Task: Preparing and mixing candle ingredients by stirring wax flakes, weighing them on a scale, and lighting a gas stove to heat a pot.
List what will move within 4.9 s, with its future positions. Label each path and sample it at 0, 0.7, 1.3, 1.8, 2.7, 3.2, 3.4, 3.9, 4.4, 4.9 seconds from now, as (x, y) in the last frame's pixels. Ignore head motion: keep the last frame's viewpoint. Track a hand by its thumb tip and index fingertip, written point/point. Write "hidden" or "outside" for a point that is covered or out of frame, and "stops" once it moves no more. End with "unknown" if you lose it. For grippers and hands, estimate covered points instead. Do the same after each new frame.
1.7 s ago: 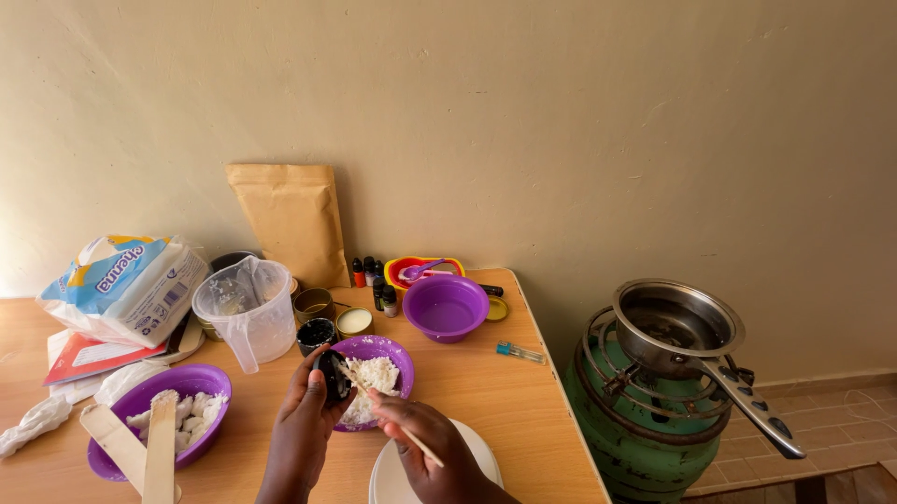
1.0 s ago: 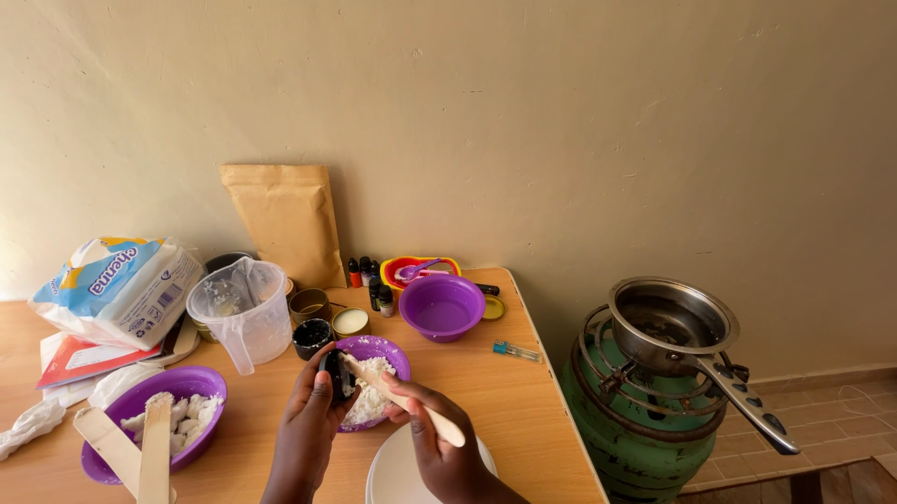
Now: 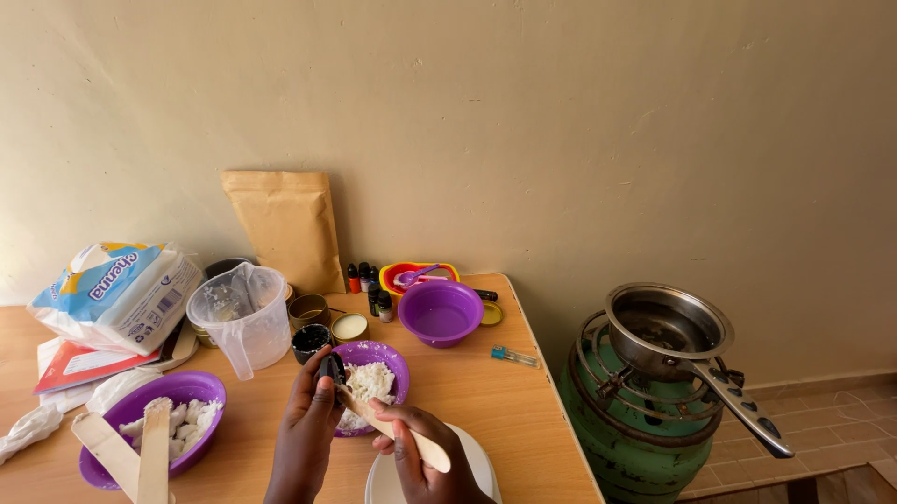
right hand: (399, 427)/(379, 413) (385, 443)/(367, 427) (410, 419)/(385, 404) (390, 441)/(367, 421) (405, 428)/(383, 407) (414, 413)/(391, 402) (403, 426)/(382, 414) (396, 431)/(379, 409) (402, 429)/(382, 407) (385, 449)/(366, 430)

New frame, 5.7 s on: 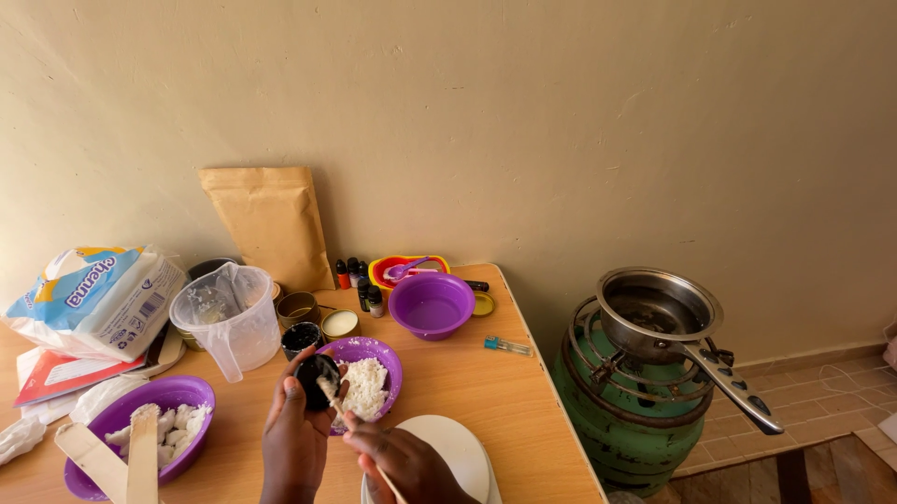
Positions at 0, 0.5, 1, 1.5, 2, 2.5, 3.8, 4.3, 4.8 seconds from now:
right hand: (365, 459)/(348, 433) (373, 445)/(355, 423) (355, 463)/(341, 440) (367, 453)/(351, 428) (370, 450)/(353, 425) (384, 437)/(361, 423) (361, 447)/(349, 426) (357, 453)/(343, 423) (350, 462)/(341, 436)

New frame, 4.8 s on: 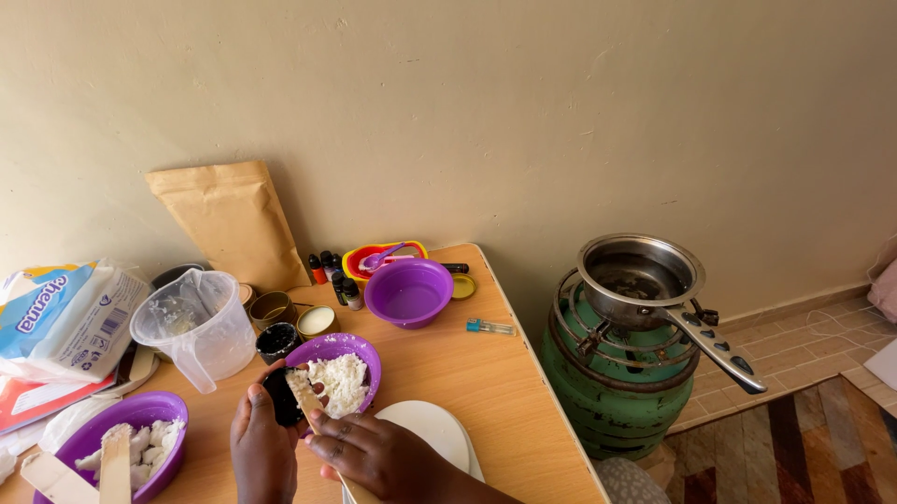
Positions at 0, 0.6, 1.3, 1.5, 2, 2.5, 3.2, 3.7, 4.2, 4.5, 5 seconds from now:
small black tin: (285, 396) (298, 387) (293, 391) (294, 389) (297, 390) (298, 392) (302, 382) (302, 389) (289, 396) (275, 402) (289, 391)
wooden spatula stick: (325, 437) (363, 410) (336, 440) (315, 449) (321, 447) (343, 439) (353, 438) (351, 444) (343, 447) (317, 445) (383, 401)
left hand: (254, 386)/(281, 363) (272, 382)/(290, 356) (261, 387)/(285, 361) (259, 386)/(285, 362) (263, 385)/(289, 364) (274, 385)/(297, 362) (279, 384)/(298, 363) (276, 385)/(296, 363) (258, 390)/(283, 367) (236, 396)/(266, 376) (262, 385)/(278, 364)
right hand: (322, 464)/(309, 439) (376, 404)/(350, 392) (339, 451)/(319, 427) (325, 473)/(308, 449) (336, 467)/(312, 442) (345, 446)/(325, 419) (357, 427)/(337, 418) (346, 441)/(335, 417) (342, 449)/(323, 421) (317, 473)/(301, 449) (392, 395)/(369, 381)

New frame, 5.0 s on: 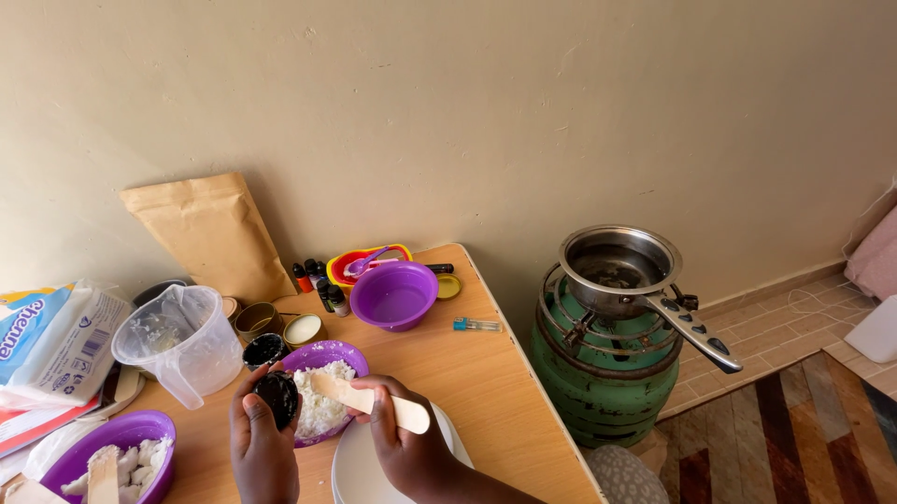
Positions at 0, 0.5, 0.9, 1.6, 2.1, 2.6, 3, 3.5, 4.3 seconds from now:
small black tin: (276, 399) (289, 388) (289, 394) (293, 396) (286, 401) (296, 395) (287, 395) (294, 396) (279, 400)
wooden spatula stick: (369, 402) (363, 408) (356, 416) (343, 435) (329, 438) (322, 447) (343, 433) (317, 441) (302, 456)
left hand: (249, 394)/(265, 373) (275, 392)/(291, 366) (269, 392)/(286, 367) (267, 390)/(290, 366) (254, 390)/(282, 370) (269, 390)/(290, 370) (255, 394)/(275, 369) (267, 395)/(286, 373) (247, 400)/(266, 376)
right hand: (377, 396)/(354, 384) (380, 392)/(352, 394) (366, 404)/(344, 401) (338, 438)/(320, 414) (329, 458)/(305, 430) (330, 461)/(305, 436) (342, 436)/(326, 411) (321, 462)/(305, 434) (313, 477)/(295, 458)

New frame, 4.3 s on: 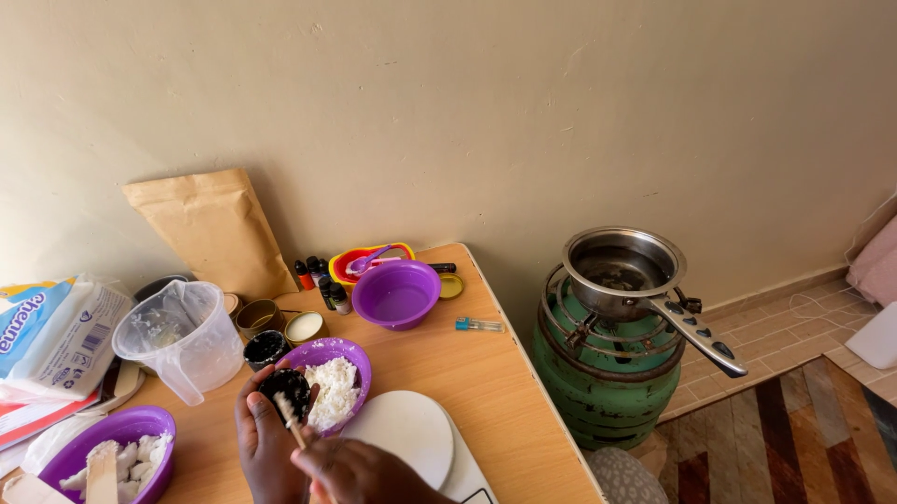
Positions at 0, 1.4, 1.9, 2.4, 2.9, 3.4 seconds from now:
wooden spatula stick: (307, 454) (341, 453) (313, 443) (332, 442) (335, 441) (343, 442)
left hand: (251, 396)/(270, 372) (266, 392)/(285, 364) (247, 396)/(268, 370) (243, 392)/(275, 369) (267, 389)/(289, 368) (274, 390)/(290, 367)
right hand: (318, 475)/(300, 455) (337, 445)/(321, 422) (308, 466)/(299, 432) (333, 468)/(300, 435) (334, 450)/(311, 426) (336, 443)/(317, 423)

